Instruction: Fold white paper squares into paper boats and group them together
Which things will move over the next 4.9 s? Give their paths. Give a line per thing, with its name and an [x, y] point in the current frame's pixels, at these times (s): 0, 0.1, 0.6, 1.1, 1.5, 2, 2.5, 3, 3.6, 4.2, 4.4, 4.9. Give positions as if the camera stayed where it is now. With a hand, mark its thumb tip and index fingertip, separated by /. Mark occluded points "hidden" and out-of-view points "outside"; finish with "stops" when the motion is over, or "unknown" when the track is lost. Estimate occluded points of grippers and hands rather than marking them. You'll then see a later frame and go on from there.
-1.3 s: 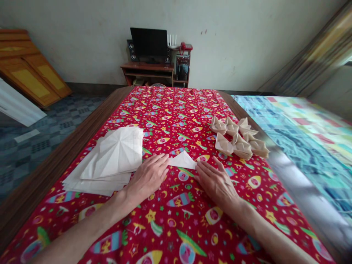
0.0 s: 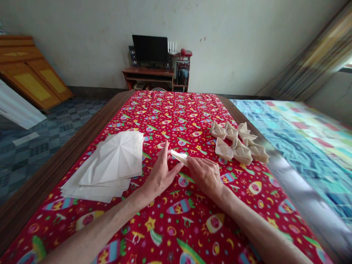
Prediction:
white paper folded into a boat: [180, 157] [179, 157] [183, 166] [183, 171] [187, 170] [188, 171] [190, 171] [189, 171] [188, 171] [188, 172] stops
left hand: [181, 163]/[170, 141] [183, 164]/[173, 144] [179, 164]/[184, 152] [177, 168]/[186, 162] [182, 168]/[189, 162] [182, 171]/[188, 160] [184, 176]/[187, 177] [183, 176]/[185, 177] [180, 170]/[178, 174] [181, 168]/[180, 166] [185, 174]/[189, 169] [181, 179]/[193, 172]
right hand: [189, 164]/[188, 164] [189, 164]/[186, 164] [189, 165]/[184, 160] [191, 170]/[185, 163] [196, 169]/[191, 166] [198, 170]/[192, 167] [198, 171]/[193, 168] [198, 176]/[192, 175] [195, 167]/[197, 171] [194, 167]/[199, 171] stops

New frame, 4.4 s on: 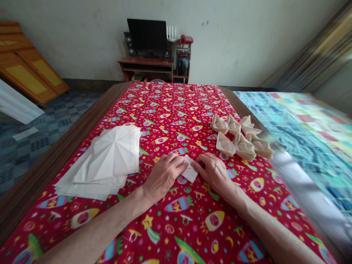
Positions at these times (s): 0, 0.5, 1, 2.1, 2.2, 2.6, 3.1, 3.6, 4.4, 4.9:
white paper folded into a boat: [189, 169] [190, 170] [188, 168] [190, 158] [194, 158] [185, 166] [185, 163] [186, 163] [185, 164] [183, 159]
left hand: [184, 170]/[189, 165] [180, 176]/[193, 168] [169, 174]/[182, 170] [183, 154]/[184, 156] [183, 156]/[183, 148] [179, 162]/[183, 153] [182, 169]/[186, 167] [180, 169]/[182, 168] [179, 177]/[183, 171] [177, 166]/[178, 168]
right hand: [194, 162]/[199, 167] [195, 164]/[199, 166] [199, 165]/[205, 165] [195, 161]/[192, 161] [198, 156]/[198, 157] [192, 164]/[194, 168] [193, 170]/[186, 172] [192, 180]/[182, 178] [188, 181]/[183, 173] [191, 166]/[187, 168]

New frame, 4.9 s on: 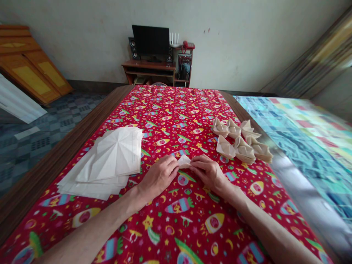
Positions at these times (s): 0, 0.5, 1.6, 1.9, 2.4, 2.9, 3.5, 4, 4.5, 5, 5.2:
white paper folded into a boat: [184, 161] [184, 162] [185, 159] [184, 161] [182, 161] [182, 161] [180, 157] [180, 160] [182, 168] [186, 172] [185, 172]
left hand: [178, 167]/[179, 170] [176, 162]/[173, 166] [183, 180]/[189, 165] [174, 179]/[180, 165] [174, 166]/[180, 160] [176, 164]/[181, 161] [181, 162]/[181, 155] [178, 164]/[185, 156] [178, 167]/[182, 158] [181, 175]/[183, 176] [180, 175]/[181, 178]
right hand: [192, 168]/[188, 170] [192, 162]/[196, 167] [193, 179]/[182, 166] [200, 181]/[187, 167] [186, 168]/[186, 165] [186, 166]/[185, 164] [185, 162]/[187, 165] [185, 164]/[185, 161] [188, 168]/[185, 167] [194, 176]/[189, 170] [194, 178]/[189, 176]

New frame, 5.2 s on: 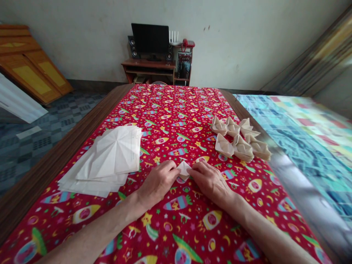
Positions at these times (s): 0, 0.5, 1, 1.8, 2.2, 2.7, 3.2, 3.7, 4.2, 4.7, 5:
white paper folded into a boat: [184, 170] [184, 171] [184, 171] [184, 171] [182, 165] [180, 164] [179, 164] [179, 167] [179, 169] stops
left hand: [179, 173]/[180, 176] [178, 168]/[176, 173] [182, 168]/[175, 171] [176, 169]/[171, 170] [182, 170]/[176, 171] [174, 164]/[173, 167] [178, 168]/[176, 170] [174, 168]/[174, 169] [174, 167]/[171, 171] [175, 166]/[169, 169] [173, 166]/[168, 169]
right hand: [192, 176]/[188, 174] [190, 169]/[191, 172] [187, 167]/[192, 171] [189, 168]/[193, 171] [188, 167]/[190, 174] [187, 168]/[186, 164] [183, 171]/[183, 173] [185, 169]/[184, 172] [184, 167]/[186, 171] [183, 167]/[188, 170] [183, 168]/[188, 169]

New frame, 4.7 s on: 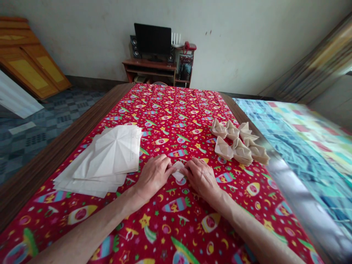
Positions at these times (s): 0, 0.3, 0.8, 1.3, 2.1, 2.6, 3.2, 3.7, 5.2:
white paper folded into a boat: [179, 171] [178, 171] [179, 170] [178, 172] [183, 162] [181, 163] [184, 165] [182, 164] [181, 172]
left hand: [174, 167]/[168, 170] [172, 167]/[167, 170] [172, 162]/[173, 163] [179, 165]/[177, 170] [171, 156]/[171, 160] [165, 158]/[165, 161] [183, 179]/[188, 164] [172, 177]/[178, 165] [178, 164]/[181, 166]
right hand: [182, 169]/[187, 172] [183, 169]/[187, 171] [185, 170]/[187, 173] [185, 174]/[185, 170] [197, 159]/[196, 163] [198, 161]/[198, 165] [196, 165]/[191, 161] [191, 181]/[187, 168] [185, 168]/[184, 171]

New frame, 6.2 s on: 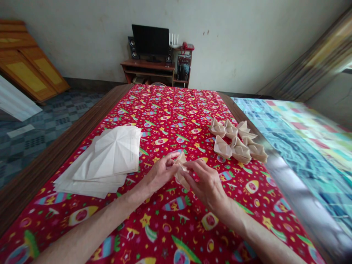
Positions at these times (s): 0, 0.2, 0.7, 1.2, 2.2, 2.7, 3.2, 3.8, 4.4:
white paper folded into a boat: [182, 170] [182, 169] [215, 148] [227, 142] [222, 147] stops
left hand: [183, 164]/[181, 155] [183, 166]/[185, 162] [180, 165]/[182, 157] [179, 168]/[185, 166] [213, 140]/[215, 142] [213, 138]/[217, 143] [196, 149]/[205, 148] [129, 170]/[132, 158] [130, 167]/[132, 157]
right hand: [187, 172]/[183, 167] [186, 174]/[178, 171] [219, 149]/[212, 147] [233, 142]/[228, 142] [227, 148]/[222, 151] unknown

